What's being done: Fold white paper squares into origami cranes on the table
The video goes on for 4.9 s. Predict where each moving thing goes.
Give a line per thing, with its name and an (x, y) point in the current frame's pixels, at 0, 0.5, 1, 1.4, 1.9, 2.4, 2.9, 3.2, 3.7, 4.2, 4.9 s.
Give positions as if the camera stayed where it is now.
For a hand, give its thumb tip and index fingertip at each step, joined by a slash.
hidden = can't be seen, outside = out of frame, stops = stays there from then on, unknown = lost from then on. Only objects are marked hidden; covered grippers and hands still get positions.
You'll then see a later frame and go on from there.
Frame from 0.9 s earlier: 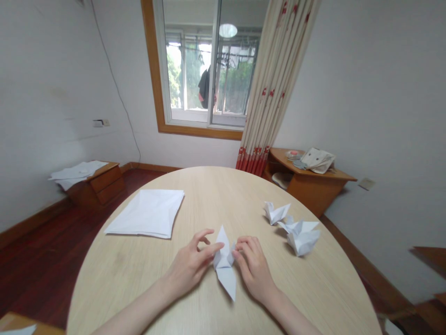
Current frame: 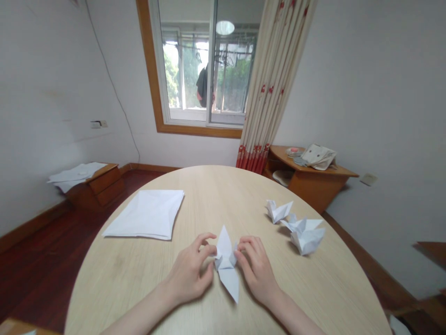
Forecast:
white origami crane: (226, 263) (224, 264) (224, 265) (231, 265) (268, 228) (276, 225) (271, 234) stops
left hand: (210, 263)/(217, 257) (215, 255)/(218, 251) (211, 254)/(218, 262) (222, 251)/(226, 251) (259, 223)/(257, 221) (273, 219)/(270, 215) (271, 224)/(269, 221) (273, 219)/(270, 218) (270, 216)/(268, 215) (225, 224)/(233, 210) (205, 334)/(211, 293)
right hand: (239, 251)/(237, 257) (239, 253)/(235, 259) (238, 255)/(234, 257) (247, 257)/(243, 261) (279, 227)/(278, 231) (287, 221)/(286, 228) (284, 229)/(282, 232) (283, 230)/(282, 232) (286, 227)/(284, 227) (278, 269)/(269, 256) outside/(237, 296)

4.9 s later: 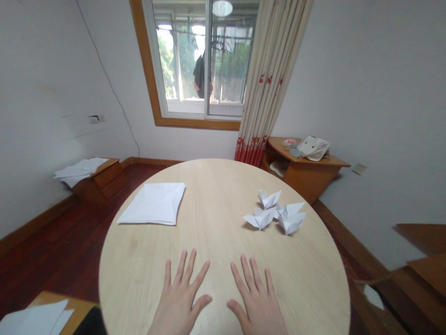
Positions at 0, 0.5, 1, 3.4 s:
white origami crane: (261, 220) (261, 220) (261, 220) (217, 328)
left hand: (206, 291)/(210, 263) (205, 290)/(210, 262) (205, 287)/(210, 261) (210, 288)/(206, 273)

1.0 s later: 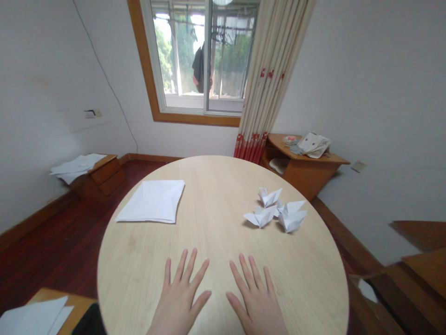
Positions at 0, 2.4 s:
white origami crane: (261, 218) outside
left hand: (204, 286)/(210, 261) (210, 290)/(206, 274)

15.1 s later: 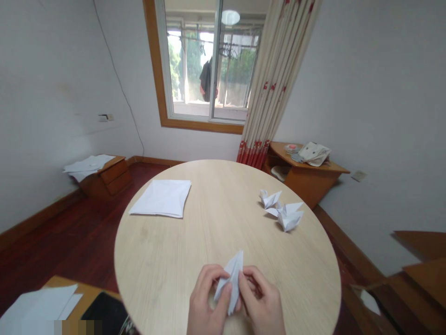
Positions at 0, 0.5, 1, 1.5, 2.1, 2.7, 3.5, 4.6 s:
white origami crane: (232, 281) (234, 287) (235, 290) (228, 275) (228, 265) (227, 264) (226, 275) (227, 257)
left hand: (226, 282)/(229, 280) (221, 293)/(218, 296) (220, 289)/(223, 288) (219, 273)/(209, 256) (227, 273)/(224, 261) (219, 268)/(220, 255) unknown
right hand: (235, 271)/(233, 283) (253, 265)/(256, 280) (251, 264)/(262, 254) (244, 271)/(233, 250) (234, 268)/(235, 248) (229, 266)/(226, 262) (244, 253)/(248, 254) (221, 278)/(226, 282)

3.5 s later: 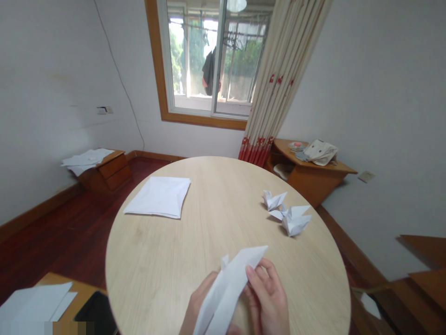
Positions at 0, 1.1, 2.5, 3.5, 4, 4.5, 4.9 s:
white origami crane: (226, 290) (227, 269) (230, 284) (229, 284) (237, 288) (228, 285) (233, 271)
right hand: (248, 266)/(251, 265) (221, 293)/(226, 297) (239, 280)/(229, 280) (242, 279)/(244, 282) (252, 273)/(243, 267) unknown

